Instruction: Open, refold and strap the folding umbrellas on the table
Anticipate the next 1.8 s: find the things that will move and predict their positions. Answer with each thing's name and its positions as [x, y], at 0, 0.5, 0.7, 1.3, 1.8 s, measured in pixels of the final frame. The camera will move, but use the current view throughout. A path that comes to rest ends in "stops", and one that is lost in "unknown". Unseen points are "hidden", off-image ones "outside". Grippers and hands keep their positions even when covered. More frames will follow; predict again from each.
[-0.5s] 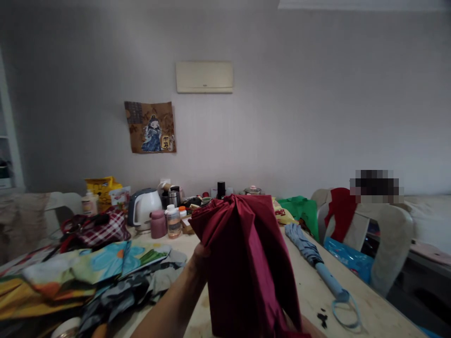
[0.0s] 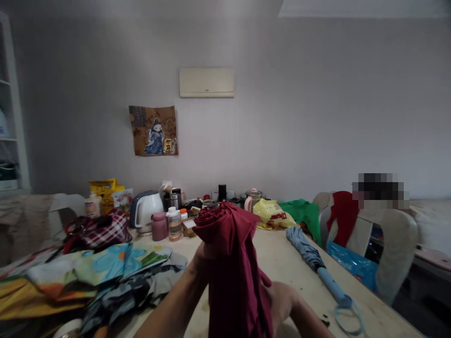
burgundy folding umbrella: [244, 272] [241, 270] [250, 273] [260, 269] [263, 267]

